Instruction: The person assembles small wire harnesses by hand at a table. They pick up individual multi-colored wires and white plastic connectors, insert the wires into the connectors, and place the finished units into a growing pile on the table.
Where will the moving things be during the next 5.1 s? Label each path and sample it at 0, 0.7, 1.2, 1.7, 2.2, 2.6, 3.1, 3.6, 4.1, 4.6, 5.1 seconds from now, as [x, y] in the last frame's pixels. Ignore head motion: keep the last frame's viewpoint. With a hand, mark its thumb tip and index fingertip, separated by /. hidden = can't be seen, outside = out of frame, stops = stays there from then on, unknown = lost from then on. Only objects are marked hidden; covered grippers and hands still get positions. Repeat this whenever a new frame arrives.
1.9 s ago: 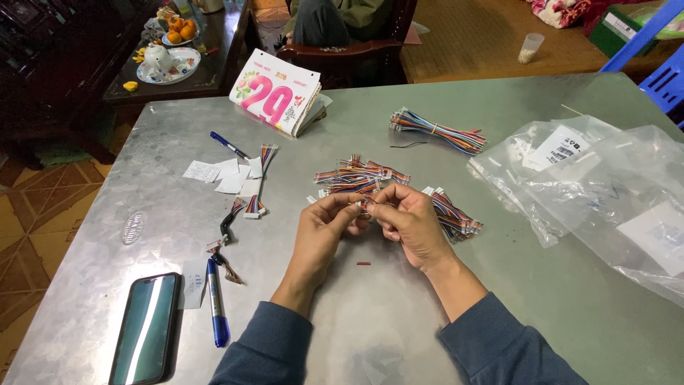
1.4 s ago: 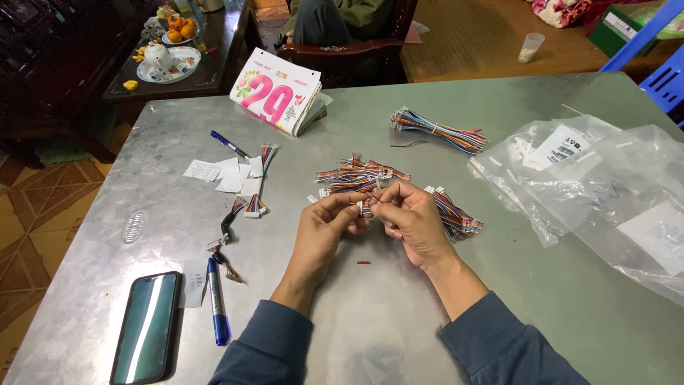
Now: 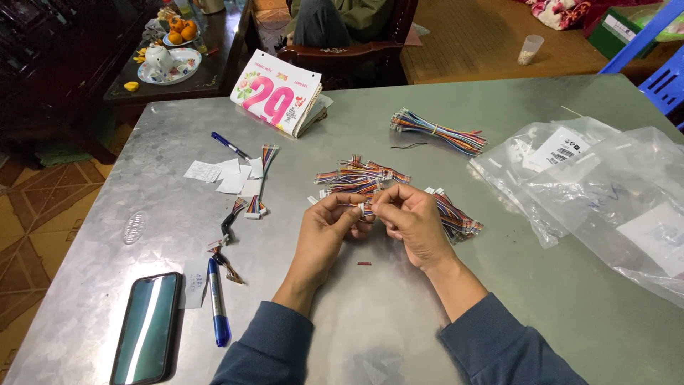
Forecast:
multi-colored wire harness with white connector: [368, 209] [370, 206] [415, 210] hidden hidden hidden hidden hidden hidden hidden hidden
multi-colored wire strip: hidden hidden hidden hidden hidden [388, 176] [381, 153] [364, 163] [340, 193] [358, 173] [372, 194]
left hand: [358, 210]/[363, 198] [359, 210]/[367, 199] [347, 201]/[348, 192] [326, 215]/[328, 196] [331, 216]/[329, 195] [335, 216]/[333, 197] [338, 214]/[337, 198] [338, 211]/[333, 194] [334, 201]/[317, 183] [325, 204]/[323, 198] [357, 204]/[355, 209]
right hand: [373, 207]/[378, 208] [369, 211]/[375, 210] [416, 198]/[418, 193] [406, 187]/[402, 172] [399, 183]/[402, 172] [401, 179]/[404, 182] [394, 162]/[392, 158] [379, 173]/[378, 169] [352, 205]/[350, 200] [386, 203]/[385, 196] [378, 197]/[375, 196]

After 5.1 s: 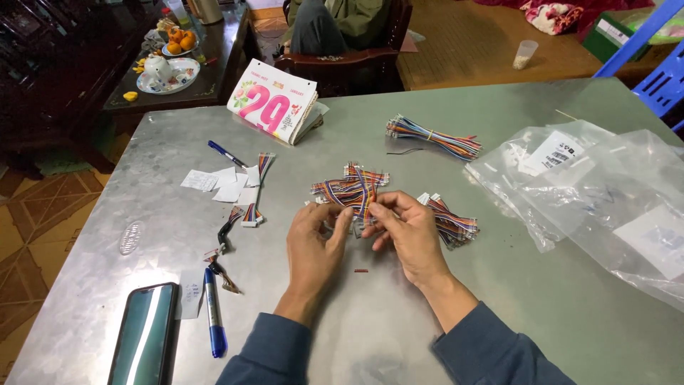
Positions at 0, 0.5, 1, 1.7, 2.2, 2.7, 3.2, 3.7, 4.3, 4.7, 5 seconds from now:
multi-colored wire strip: [366, 201] [372, 204] [386, 204] [380, 198] [371, 204] [367, 204] [366, 207] [368, 213] [366, 210] [372, 205] [371, 206]
small white plastic connector: hidden hidden [367, 225] [352, 213] [354, 213] [349, 211] [348, 210] [351, 214] stops
left hand: [350, 211]/[348, 216] [357, 220]/[360, 225] [356, 237]/[361, 230] [349, 214]/[352, 213] [352, 213]/[354, 206] [342, 210]/[346, 198] [344, 210]/[350, 197] [343, 210]/[351, 203] [349, 210]/[354, 207] [353, 219]/[358, 204] [352, 223]/[358, 201]
right hand: [371, 204]/[369, 203] [367, 205]/[368, 211] [377, 200]/[377, 199] [369, 207]/[370, 206] [362, 209]/[363, 208] [362, 211]/[363, 210] [357, 217]/[359, 214] [354, 222]/[358, 217] [356, 218]/[359, 217] [364, 215]/[370, 211] [366, 218]/[372, 215]

